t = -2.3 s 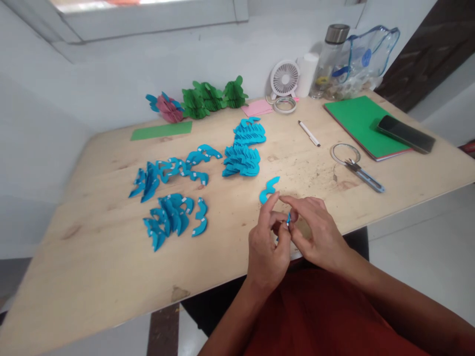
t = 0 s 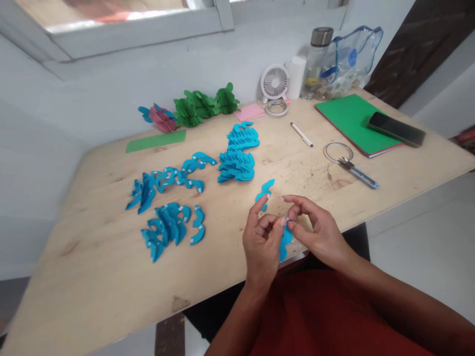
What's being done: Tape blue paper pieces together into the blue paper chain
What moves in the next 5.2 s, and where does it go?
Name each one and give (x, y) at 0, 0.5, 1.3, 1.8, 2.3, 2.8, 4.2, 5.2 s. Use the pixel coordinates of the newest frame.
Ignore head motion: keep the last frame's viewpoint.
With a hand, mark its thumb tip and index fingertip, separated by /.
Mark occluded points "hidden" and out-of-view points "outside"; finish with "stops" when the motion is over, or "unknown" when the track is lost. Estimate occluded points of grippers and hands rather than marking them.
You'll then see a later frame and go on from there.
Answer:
blue wavy paper piece with white tape squares: (285, 240) (284, 238) (287, 238) (287, 239) (287, 238) (288, 236) (289, 240) (283, 229)
right hand: (288, 223)/(282, 202) (288, 222)/(283, 200) (290, 219)/(286, 201) (290, 220)/(287, 201) (290, 219)/(287, 202) (290, 216)/(284, 204) (292, 216)/(287, 202) (290, 211)/(289, 196)

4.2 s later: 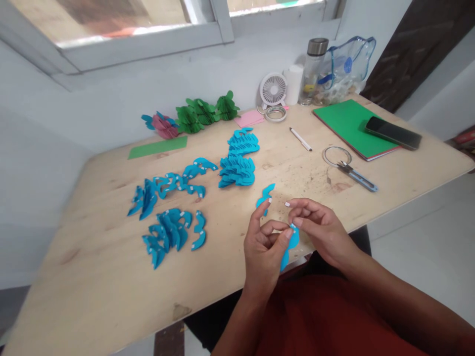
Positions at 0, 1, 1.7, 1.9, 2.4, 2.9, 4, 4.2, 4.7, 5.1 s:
blue wavy paper piece with white tape squares: (290, 244) (285, 233) (276, 219) (274, 215) stops
left hand: (291, 229)/(269, 202) (277, 222)/(261, 204) (271, 215)/(252, 202) (270, 212)/(251, 200) (276, 216)/(257, 202) stops
right hand: (293, 220)/(287, 206) (291, 215)/(289, 200) (288, 221)/(283, 221) (282, 225)/(277, 226) (287, 218)/(283, 224) (287, 221)/(286, 225) (287, 221)/(284, 224) stops

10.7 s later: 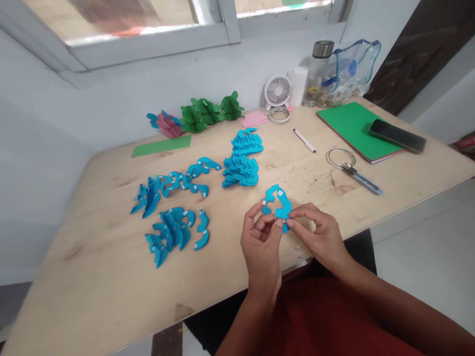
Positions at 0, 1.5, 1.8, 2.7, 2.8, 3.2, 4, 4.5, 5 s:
blue wavy paper piece with white tape squares: (285, 212) (289, 210) (288, 207) (291, 207) (292, 207) (288, 205) (289, 201) (287, 203) (283, 203)
left hand: (283, 219)/(264, 204) (279, 223)/(262, 209) (278, 226)/(262, 210) (282, 232)/(278, 214) (282, 231)/(278, 215) (278, 223)/(263, 208) (286, 221)/(272, 209) (285, 223)/(278, 215) (285, 222)/(269, 212)
right hand: (288, 221)/(287, 223) (299, 217)/(295, 214) (298, 222)/(293, 222) (294, 222)/(290, 226) (294, 221)/(291, 226) (297, 223)/(293, 225) (294, 218)/(290, 219) (296, 219)/(293, 220) (292, 223)/(289, 224)

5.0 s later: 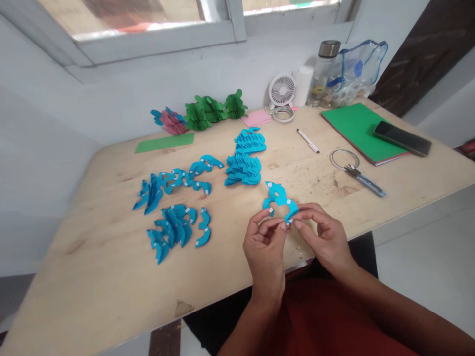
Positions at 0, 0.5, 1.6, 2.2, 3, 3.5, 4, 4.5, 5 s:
blue wavy paper piece with white tape squares: (286, 203) (288, 202) (289, 198) (289, 198) (276, 199) (274, 200) (288, 202) (289, 201) (285, 203)
left hand: (287, 222)/(271, 211) (287, 223)/(271, 214) (286, 220)/(273, 212) (282, 222)/(270, 211) (273, 222)/(259, 211) (273, 221)/(259, 210) (283, 221)/(269, 208) (276, 224)/(267, 214) (277, 226)/(269, 211)
right hand: (295, 223)/(291, 224) (294, 222)/(292, 225) (292, 217)/(291, 220) (290, 217)/(289, 220) (287, 228)/(278, 221) (292, 224)/(286, 211) (288, 221)/(294, 228) stops

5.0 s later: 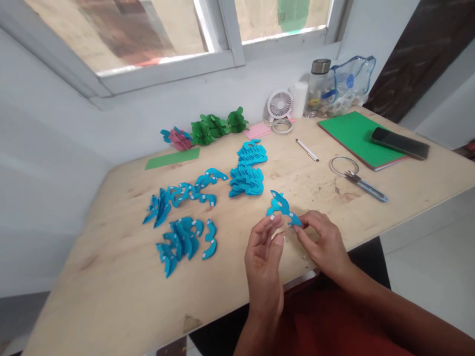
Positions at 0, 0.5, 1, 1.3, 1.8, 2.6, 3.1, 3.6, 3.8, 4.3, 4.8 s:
blue wavy paper piece with white tape squares: (287, 212) (282, 231) (283, 235) (287, 235) (282, 232) (291, 243) (291, 244) (294, 241) (295, 242) (294, 243) (293, 257)
left hand: (280, 235)/(272, 221) (287, 239)/(281, 219) (286, 239)/(281, 220) (289, 243)/(286, 225) (298, 252)/(299, 234) (306, 264)/(312, 254) (309, 268)/(311, 254) (308, 270)/(312, 252) (310, 270)/(312, 252) (309, 268)/(313, 249) (308, 265)/(314, 255)
right hand: (296, 227)/(298, 234) (294, 234)/(293, 240) (295, 241)/(292, 245) (297, 237)/(300, 244) (302, 224)/(298, 226) (292, 231)/(288, 228) (294, 228)/(288, 226) (298, 233)/(292, 232) (300, 234)/(294, 235) (302, 232)/(292, 235) (300, 236)/(299, 240)

